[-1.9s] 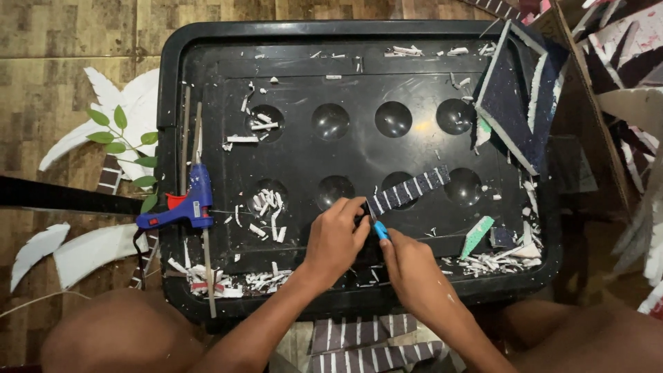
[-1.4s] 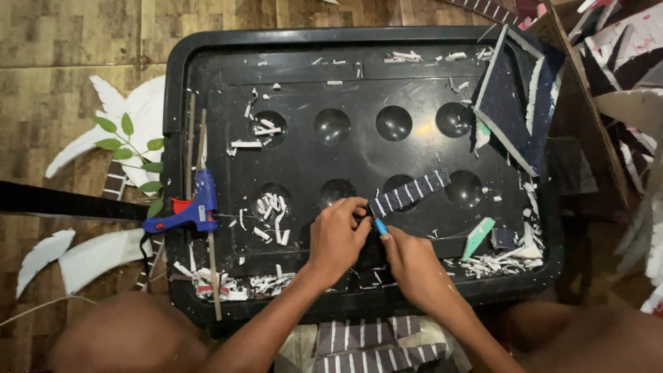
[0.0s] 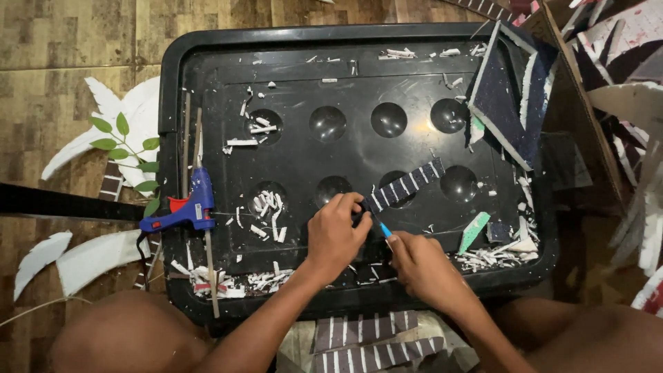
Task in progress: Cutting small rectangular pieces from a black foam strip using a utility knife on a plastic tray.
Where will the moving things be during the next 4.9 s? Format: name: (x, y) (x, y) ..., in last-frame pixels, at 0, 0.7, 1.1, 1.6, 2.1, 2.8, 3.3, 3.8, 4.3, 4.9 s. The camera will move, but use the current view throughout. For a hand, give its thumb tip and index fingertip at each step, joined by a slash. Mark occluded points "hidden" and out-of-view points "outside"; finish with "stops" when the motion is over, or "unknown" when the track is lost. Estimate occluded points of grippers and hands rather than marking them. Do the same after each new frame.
black foam strip with white stripes: (404, 185) (402, 183) (400, 192) (400, 202) (400, 205) (401, 203) (401, 190) stops
blue utility knife: (387, 233) (405, 245) (428, 206) (411, 204) (411, 205) (409, 204) (415, 214) (392, 232) (386, 227) (385, 226)
left hand: (364, 216)/(360, 202) (362, 212)/(358, 197) (375, 227)/(364, 197) (365, 224)/(364, 200) (365, 220)/(364, 210) (364, 232)/(358, 215) (362, 216)/(360, 194) stops
right hand: (393, 241)/(393, 266) (415, 252)/(403, 261) (409, 208)/(423, 200) (390, 212)/(404, 201) (389, 213)/(402, 197) (388, 209)/(405, 195) (392, 216)/(400, 224) (386, 234)/(389, 248) stops

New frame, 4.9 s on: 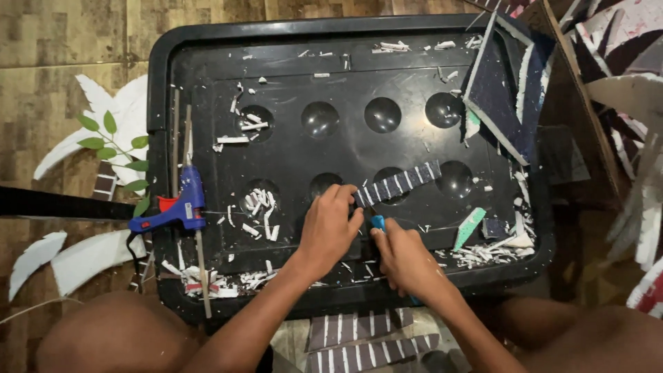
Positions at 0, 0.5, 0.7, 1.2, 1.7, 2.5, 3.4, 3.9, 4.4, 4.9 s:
blue utility knife: (380, 225) (384, 227) (383, 227) (381, 226) (379, 223) (380, 223) (378, 222) (377, 219) (373, 213) (373, 211)
right hand: (377, 232)/(381, 250) (381, 237)/(387, 251) (381, 237)/(386, 252) (378, 234)/(388, 246) (377, 233)/(384, 248) (376, 231)/(383, 246) (376, 229)/(380, 240) (373, 226)/(380, 240) (369, 220)/(377, 236) (370, 219)/(377, 233)

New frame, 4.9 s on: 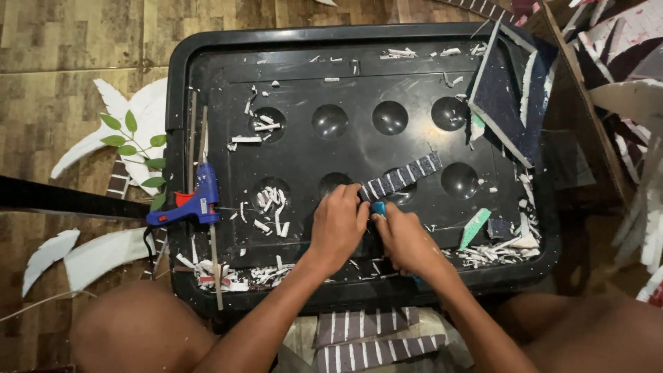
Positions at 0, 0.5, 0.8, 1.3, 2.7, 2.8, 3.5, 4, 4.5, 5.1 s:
black foam strip with white stripes: (401, 177) (400, 177) (399, 176) (432, 187) (452, 189) (452, 189) (445, 180) (435, 142) (429, 144) (452, 163)
blue utility knife: (379, 210) (385, 219) (394, 225) (482, 195) (516, 226) (517, 226) (505, 205) (422, 223) (418, 223) (412, 230)
left hand: (364, 207)/(358, 188) (364, 204)/(358, 187) (364, 204)/(359, 187) (381, 215)/(380, 191) (371, 213)/(374, 199) (370, 213)/(375, 200) (371, 196)/(379, 189) (364, 183)/(371, 169) stops
right hand: (376, 218)/(383, 231) (385, 226)/(391, 242) (392, 235)/(398, 248) (441, 180)/(459, 190) (464, 208)/(500, 217) (464, 207)/(500, 216) (468, 193)/(491, 192) (411, 228)/(412, 231) (408, 229)/(417, 240) (404, 235)/(415, 264)

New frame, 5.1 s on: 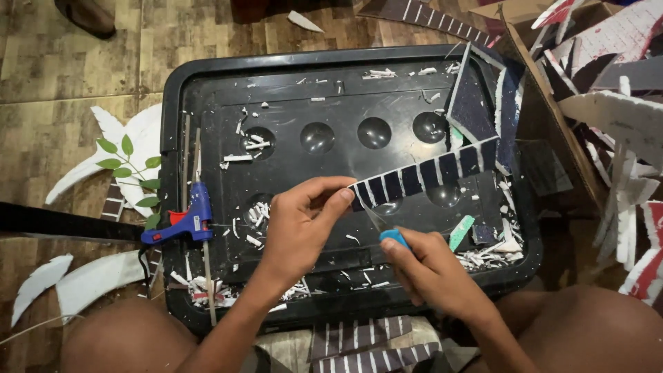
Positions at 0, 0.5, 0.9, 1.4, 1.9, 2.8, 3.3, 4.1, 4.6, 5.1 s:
black foam strip with white stripes: (425, 175) (407, 170) (417, 179) (413, 178) (408, 174) (405, 166) (407, 164) (408, 200) (407, 163) (407, 178)
blue utility knife: (394, 239) (393, 238) (393, 241) (396, 246) (401, 240) (386, 243) (397, 257) (416, 236) (423, 237) (475, 233)
left hand: (348, 197)/(356, 185) (351, 201)/(354, 187) (348, 199)/(355, 187) (343, 197)/(353, 187) (344, 198)/(352, 188) (342, 195)/(349, 188) (343, 196)/(349, 187) (379, 225)/(379, 219) (345, 197)/(351, 188) (336, 193)/(342, 185)
right hand: (386, 244)/(398, 272) (385, 246)/(390, 256) (384, 246)/(390, 267) (385, 251)/(397, 269) (390, 245)/(401, 259) (375, 249)/(381, 263) (387, 245)/(391, 274) (393, 236)/(388, 235) (400, 241)/(397, 244) (443, 227)/(456, 230)

